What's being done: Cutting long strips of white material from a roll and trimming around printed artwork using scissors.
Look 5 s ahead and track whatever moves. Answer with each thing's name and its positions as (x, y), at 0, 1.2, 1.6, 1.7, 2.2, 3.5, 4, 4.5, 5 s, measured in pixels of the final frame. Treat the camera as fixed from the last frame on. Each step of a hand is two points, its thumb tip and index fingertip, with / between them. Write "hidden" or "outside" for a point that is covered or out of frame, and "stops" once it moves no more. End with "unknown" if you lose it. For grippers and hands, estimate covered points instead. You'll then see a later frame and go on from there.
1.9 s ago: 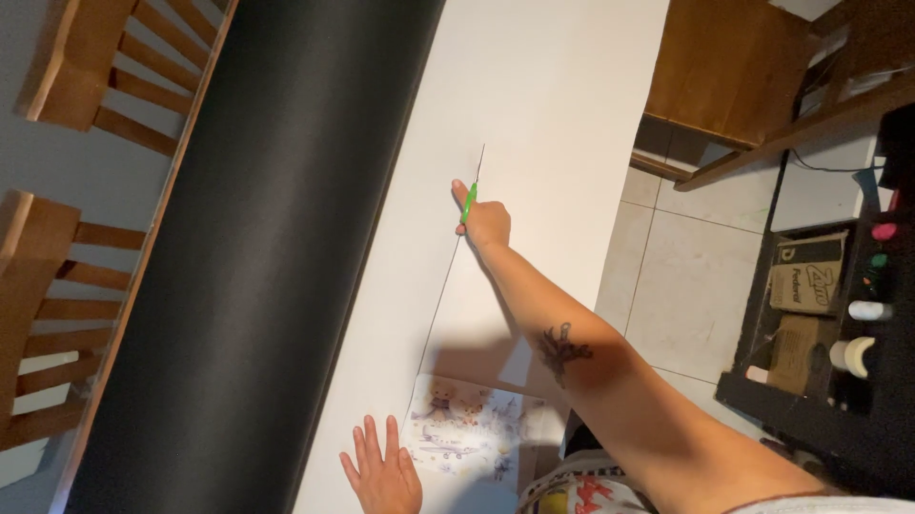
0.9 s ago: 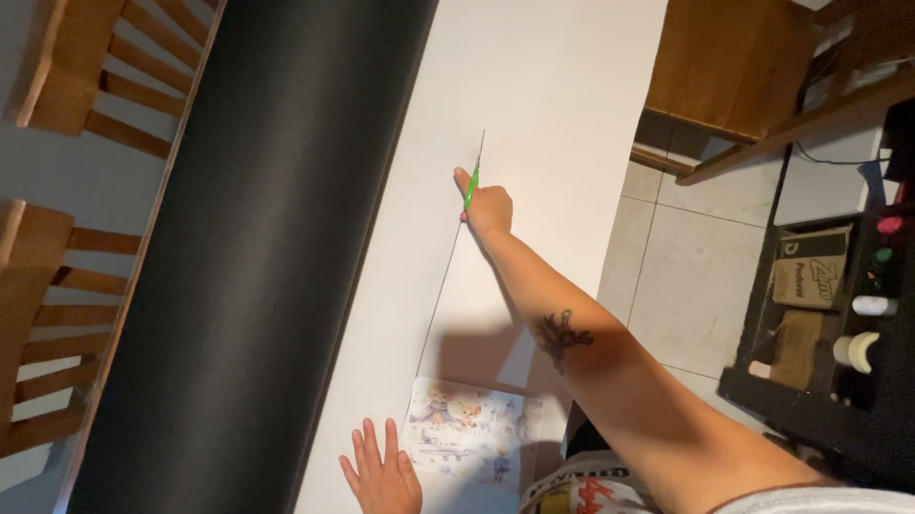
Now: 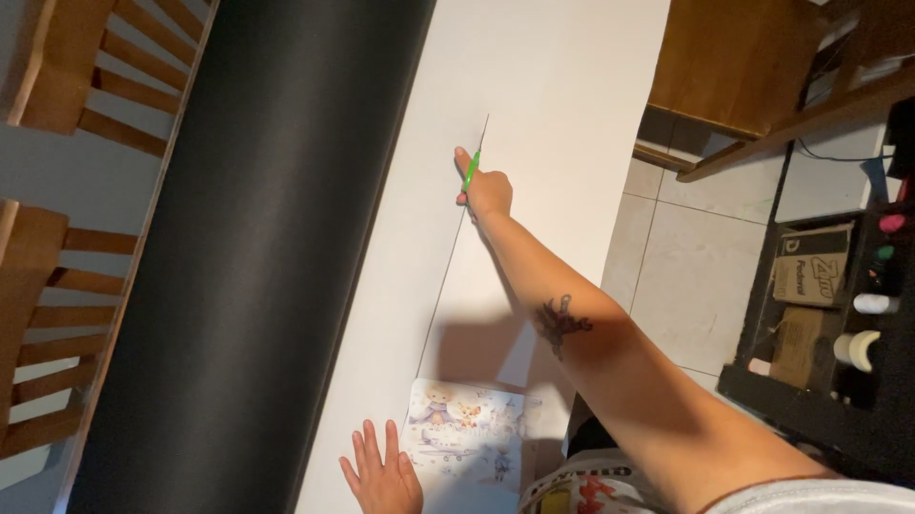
green-handled scissors: (475, 160) (480, 146) (482, 149) (481, 151) (481, 138) (484, 127) (487, 124) (488, 113) (491, 94)
left hand: (401, 454)/(388, 423) (403, 454)/(387, 423) (447, 318)/(423, 290) (464, 266)/(447, 233) (462, 257)/(453, 230) stops
right hand: (459, 149)/(465, 189) (465, 139)/(473, 178) (462, 145)/(468, 182) (462, 150)/(467, 185) (464, 132)/(467, 176) (462, 121)/(468, 168) (466, 119)/(472, 164) (468, 106)/(474, 153) (475, 82)/(481, 132)

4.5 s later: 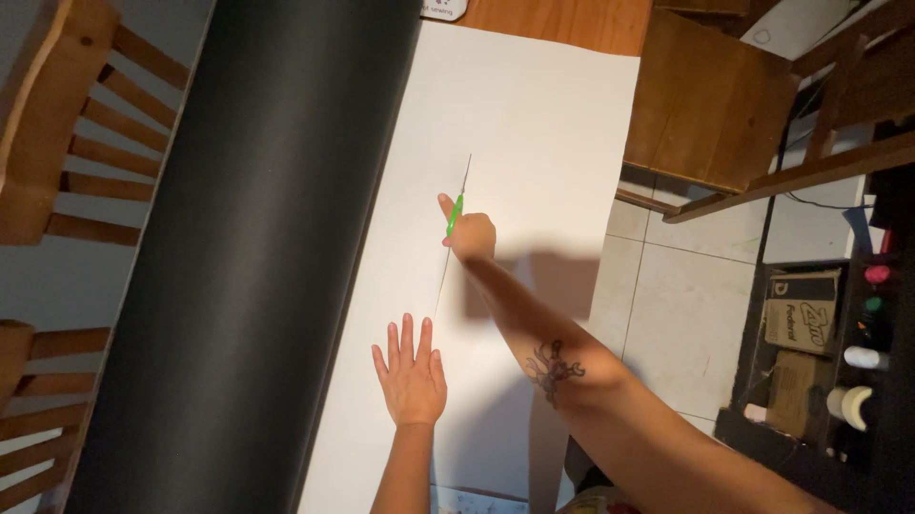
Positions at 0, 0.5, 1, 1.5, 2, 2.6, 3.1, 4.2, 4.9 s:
green-handled scissors: (459, 203) (459, 192) (461, 184) (462, 183) (463, 177) (465, 172) (466, 161) (466, 143) (469, 132)
right hand: (438, 200)/(448, 240) (442, 182)/(451, 227) (443, 175)/(452, 218) (445, 174)/(458, 216) (447, 171)/(461, 211) (449, 166)/(466, 207) (448, 152)/(455, 193) (450, 133)/(460, 176) (451, 121)/(463, 164)

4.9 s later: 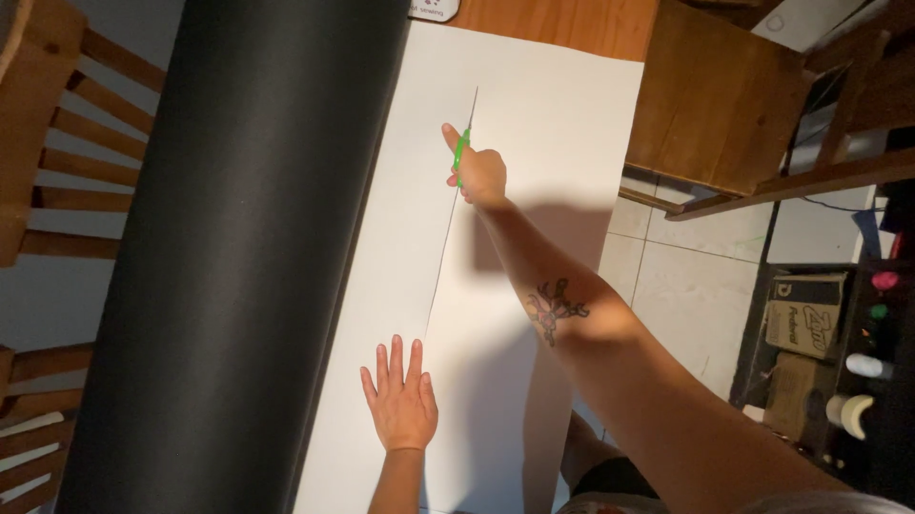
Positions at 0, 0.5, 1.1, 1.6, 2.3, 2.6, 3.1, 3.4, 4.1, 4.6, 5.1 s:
green-handled scissors: (465, 138) (466, 134) (469, 127) (472, 119) (474, 108) (474, 95) (474, 82) (478, 90) (481, 78) (481, 69) (481, 62)
right hand: (446, 128)/(459, 172) (448, 124)/(460, 167) (452, 118)/(464, 158) (456, 110)/(469, 151) (458, 96)/(472, 137) (457, 85)/(466, 127) (455, 73)/(469, 118) (462, 81)/(476, 119) (464, 70)/(485, 107) (464, 63)/(480, 98) (461, 52)/(483, 86)

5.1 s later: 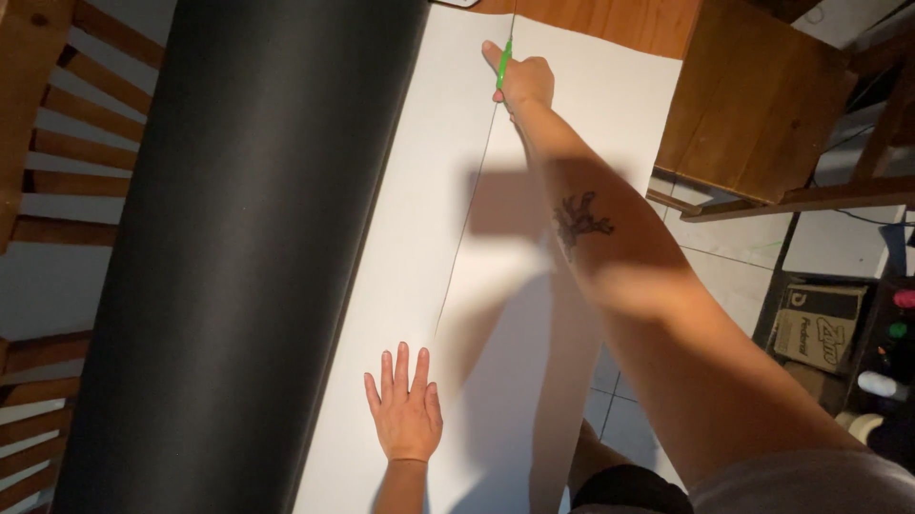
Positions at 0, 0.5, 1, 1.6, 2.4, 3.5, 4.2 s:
green-handled scissors: (508, 53) (512, 49) (574, 274) (553, 325) (664, 322) outside (455, 493)
long white strip of material: (520, 314) (520, 314) (520, 314) (520, 314) (452, 474) outside outside
printed teddy bear artwork sheet: hidden hidden hidden outside outside outside (431, 476)
left hand: (430, 385)/(424, 351) (432, 383)/(425, 350) (431, 383)/(422, 348) (412, 499)/(384, 469) outside outside outside
right hand: (487, 41)/(507, 80) (487, 41)/(508, 76) (544, 295)/(568, 266) (550, 341)/(571, 302) (678, 346)/(665, 345) outside outside/(465, 500)

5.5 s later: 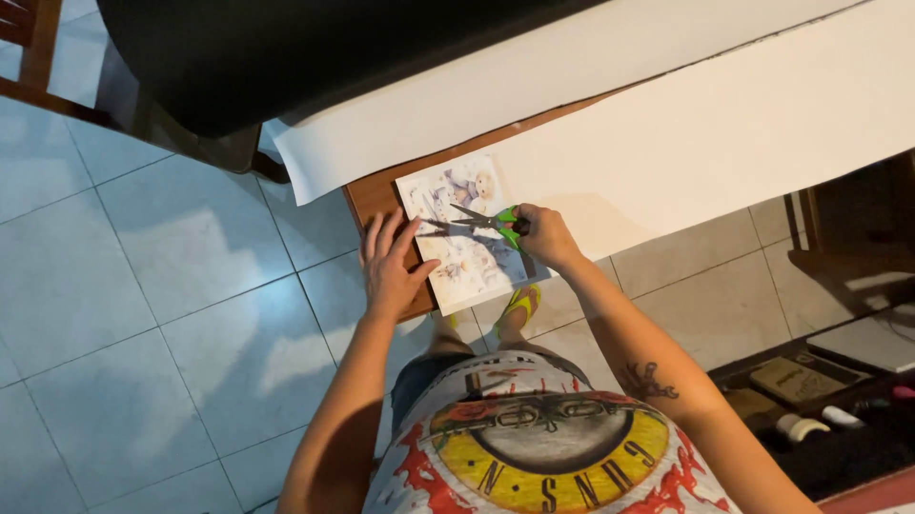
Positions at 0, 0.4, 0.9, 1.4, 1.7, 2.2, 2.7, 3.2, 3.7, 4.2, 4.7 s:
green-handled scissors: (490, 223) (490, 222) (544, 215) (563, 346) (546, 331) (544, 325) (540, 317) (535, 310) (531, 304) (531, 296) (529, 287)
printed teddy bear artwork sheet: (469, 233) (470, 234) (464, 234) (458, 231) (457, 232) (456, 231) stops
left hand: (436, 256)/(417, 217) (445, 264)/(430, 218) (445, 266)/(431, 218) (450, 269)/(429, 213) (501, 268)/(499, 212) (500, 267)/(499, 213) (500, 267)/(498, 212) (498, 267)/(490, 208) stops
right hand: (517, 241)/(508, 223) (519, 240)/(511, 220) (539, 233)/(552, 212) (544, 354)/(558, 361) (532, 339)/(541, 355) (525, 333)/(540, 353) (523, 323)/(542, 345) (520, 317)/(541, 338) (518, 313)/(536, 336) (523, 311)/(533, 333) (521, 302)/(530, 324)

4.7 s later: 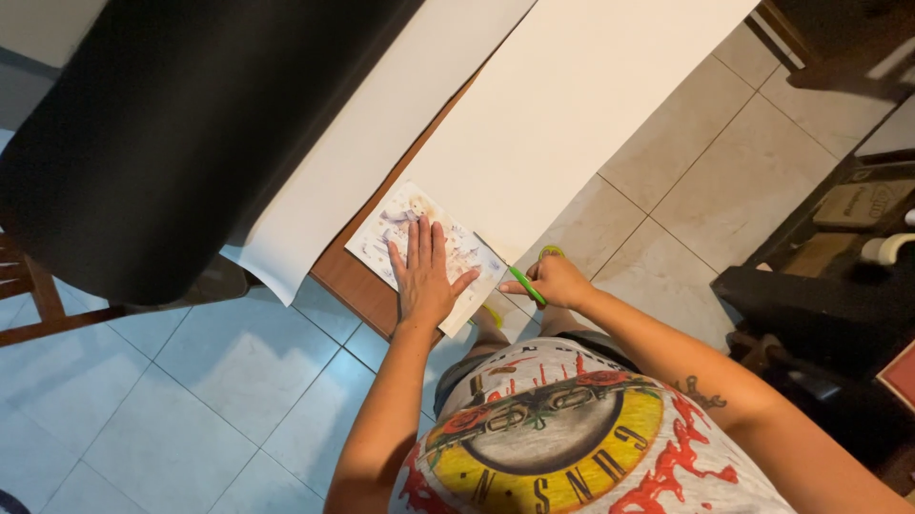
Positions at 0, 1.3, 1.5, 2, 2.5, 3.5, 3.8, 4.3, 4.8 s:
green-handled scissors: (516, 274) (495, 253) (492, 250) (485, 245) (480, 238) (465, 230) (456, 223) (447, 215) (440, 211)
left hand: (478, 271)/(438, 224) (480, 275)/(436, 226) (480, 275)/(435, 226) (481, 274)/(435, 226) (482, 272)/(437, 226) (510, 291)/(489, 260) (508, 292)/(490, 258) (509, 289)/(489, 255) (502, 296)/(485, 263)
right hand: (516, 291)/(535, 307) (502, 272)/(513, 286) (501, 270)/(508, 284) (492, 264)/(505, 279) (494, 257)/(495, 270) (464, 247)/(477, 263) (450, 245)/(469, 258) (442, 236)/(462, 245) (438, 227)/(459, 242)

